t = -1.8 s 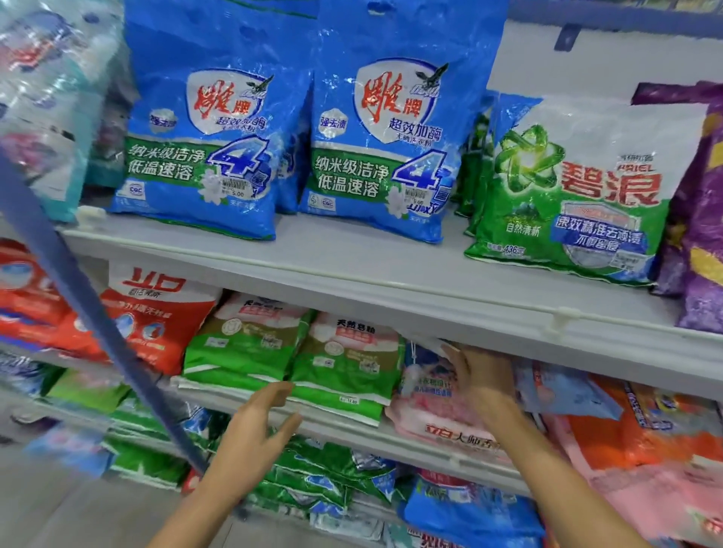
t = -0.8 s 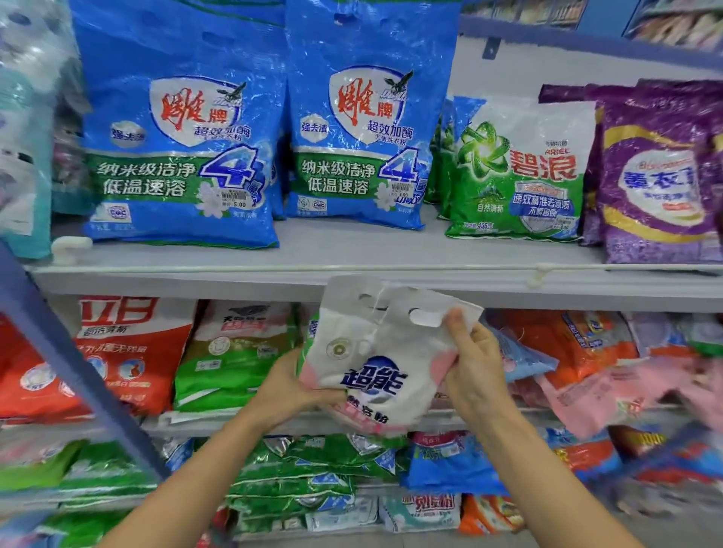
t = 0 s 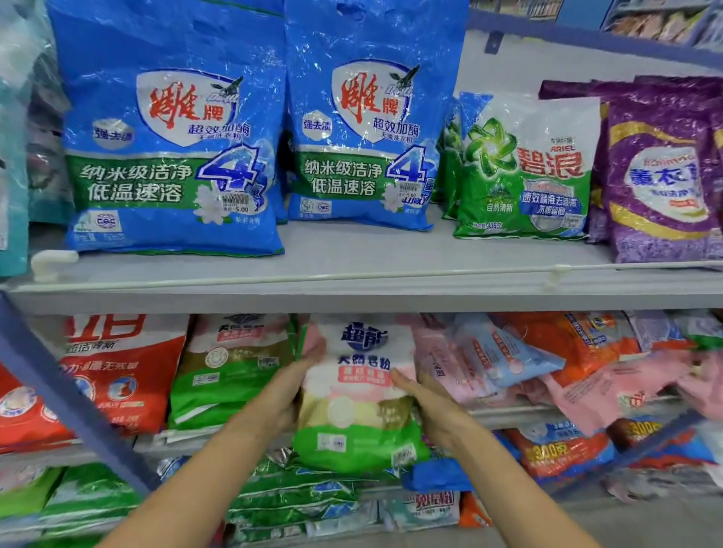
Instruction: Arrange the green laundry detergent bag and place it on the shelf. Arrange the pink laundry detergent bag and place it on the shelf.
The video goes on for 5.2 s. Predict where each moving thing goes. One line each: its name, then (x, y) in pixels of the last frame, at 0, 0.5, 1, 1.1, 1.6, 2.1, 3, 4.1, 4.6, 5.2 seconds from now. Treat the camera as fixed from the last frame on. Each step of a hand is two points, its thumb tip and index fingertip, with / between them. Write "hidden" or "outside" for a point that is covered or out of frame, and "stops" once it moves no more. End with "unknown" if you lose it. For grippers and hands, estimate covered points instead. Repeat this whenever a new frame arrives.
green and white soap powder bag: (359, 390) (344, 362) (344, 353) stops
pink and blue OMO detergent bag: (486, 356) (486, 356) (486, 356) (486, 356) (500, 336) (518, 383) outside (655, 357) hidden outside
left hand: (333, 347)/(343, 359) (333, 342)/(319, 338) (327, 366)/(316, 337) (324, 375)/(317, 344) (338, 379)/(320, 356) (459, 444)/(412, 380) outside/(697, 338) (460, 453)/(483, 432) unknown
right hand: (381, 376)/(392, 365) (366, 345)/(368, 336) (407, 372)/(410, 347) (428, 396)/(433, 366) (499, 336)/(500, 363) (607, 326)/(621, 370) outside outside/(686, 355) unknown

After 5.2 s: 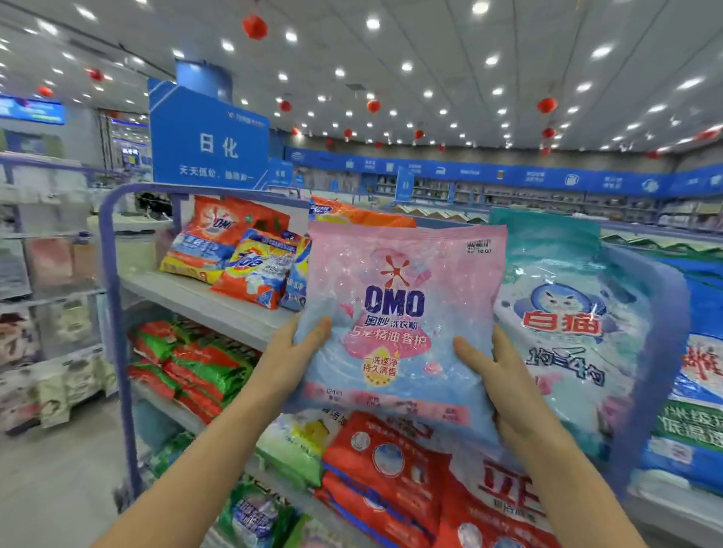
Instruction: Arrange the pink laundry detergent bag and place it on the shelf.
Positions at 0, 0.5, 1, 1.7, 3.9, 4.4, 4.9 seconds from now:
pink and blue OMO detergent bag: (395, 322) (412, 290) (437, 303) (440, 291) (432, 284) hidden hidden
left hand: (330, 319)/(332, 319) (372, 279)/(375, 272) (409, 267)/(404, 285) (399, 255)/(396, 271) unknown
right hand: (450, 340)/(457, 317) (455, 301)/(462, 281) (480, 304)/(486, 301) (487, 280)/(495, 293) unknown

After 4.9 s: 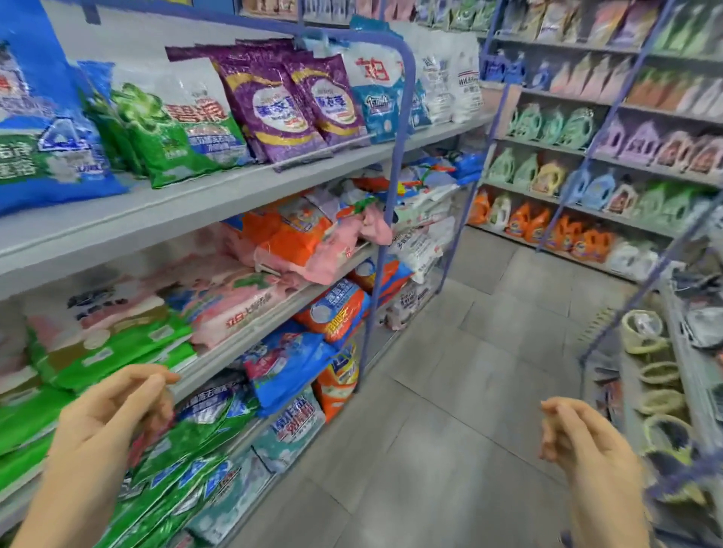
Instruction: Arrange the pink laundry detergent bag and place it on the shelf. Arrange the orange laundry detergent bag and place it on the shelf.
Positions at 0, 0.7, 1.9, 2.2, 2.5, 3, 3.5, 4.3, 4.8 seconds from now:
orange Tide detergent bag: (291, 229) (291, 229) (330, 199) (351, 195) (342, 211) (315, 175) (261, 162) outside hidden
left hand: (157, 382)/(178, 382) (240, 251)/(246, 255) (285, 277)/(295, 279) (314, 263)/(299, 253) (345, 250)/(324, 240) (294, 181)/(282, 182) (240, 164)/(223, 184) outside unknown
right hand: (557, 402)/(538, 409) (415, 231)/(412, 233) (340, 189)/(331, 190) (360, 156)/(357, 161) (362, 147)/(361, 152) (352, 100)/(328, 101) (288, 68)/(294, 71) outside unknown

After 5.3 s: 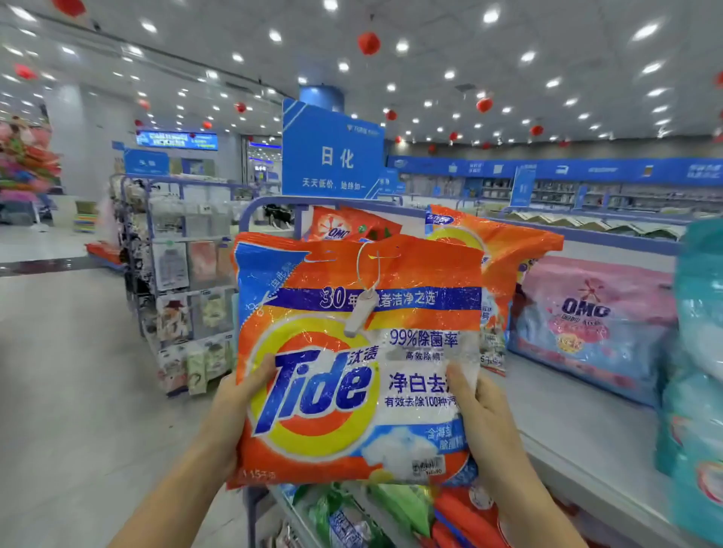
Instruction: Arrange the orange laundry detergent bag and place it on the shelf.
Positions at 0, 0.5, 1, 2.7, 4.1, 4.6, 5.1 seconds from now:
orange Tide detergent bag: (359, 362) (426, 255) (439, 299) hidden hidden hidden hidden
left hand: (275, 359)/(294, 362) (369, 242)/(383, 252) (395, 272)/(402, 280) unknown
right hand: (445, 365)/(425, 377) (487, 272)/(477, 277) (480, 311)/(474, 318) unknown

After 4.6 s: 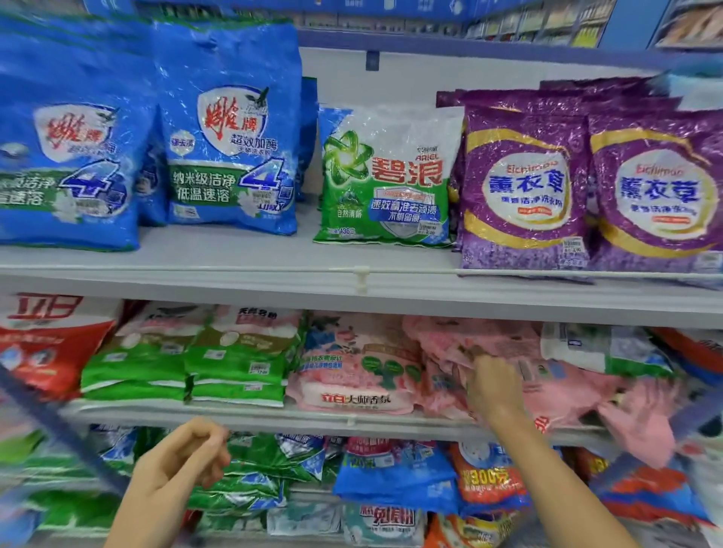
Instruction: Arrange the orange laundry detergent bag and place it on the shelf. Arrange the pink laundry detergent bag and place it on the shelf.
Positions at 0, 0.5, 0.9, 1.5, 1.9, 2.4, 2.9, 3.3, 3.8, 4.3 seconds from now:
pink floral detergent bag: (503, 367) (429, 402) (473, 441) (487, 468) (372, 382) (362, 359) (362, 356) (364, 356) (371, 360) (367, 354)
left hand: (217, 437)/(226, 445) (354, 433)/(377, 456) (392, 412)/(441, 418) (453, 396)/(432, 384) (321, 318)/(331, 324) (344, 333)/(332, 313) (331, 378)/(326, 331) (300, 378)/(299, 343) (275, 406)/(303, 347) (297, 381)/(337, 337)
right hand: (469, 364)/(473, 360) (440, 384)/(434, 383) (527, 414)/(512, 404) (546, 496)/(534, 489) (429, 353)/(425, 353) (403, 346)/(406, 332) (407, 384)/(413, 344) (430, 373)/(429, 365) (459, 415)/(460, 389) (423, 393)/(419, 351)

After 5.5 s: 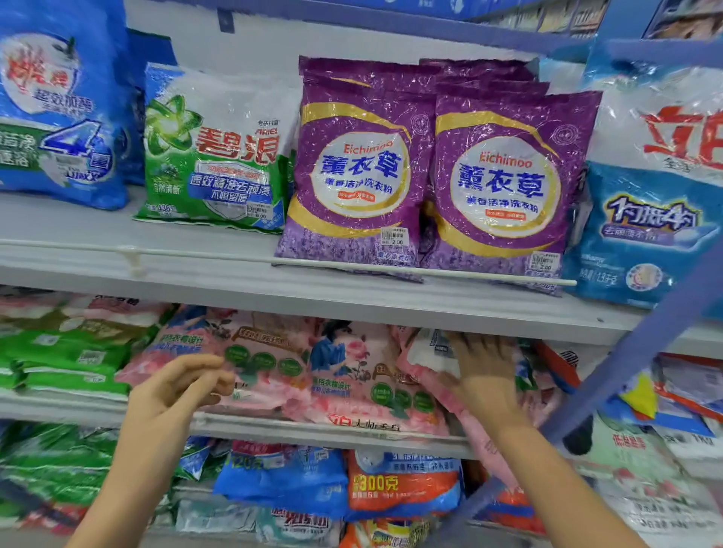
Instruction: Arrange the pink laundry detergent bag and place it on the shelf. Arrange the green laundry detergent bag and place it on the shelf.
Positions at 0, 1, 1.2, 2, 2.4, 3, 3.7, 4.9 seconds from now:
green and white Ariel detergent bag: (463, 359) (334, 386) (325, 371) (199, 304) (67, 323) outside outside outside
left hand: (213, 373)/(227, 363) (283, 434)/(288, 390) (261, 372)/(285, 343) (46, 265)/(111, 270) outside unknown
right hand: (433, 377)/(456, 351) (403, 343)/(370, 347) (411, 325)/(379, 311) (304, 268)/(288, 265) (182, 250)/(191, 287) outside outside outside

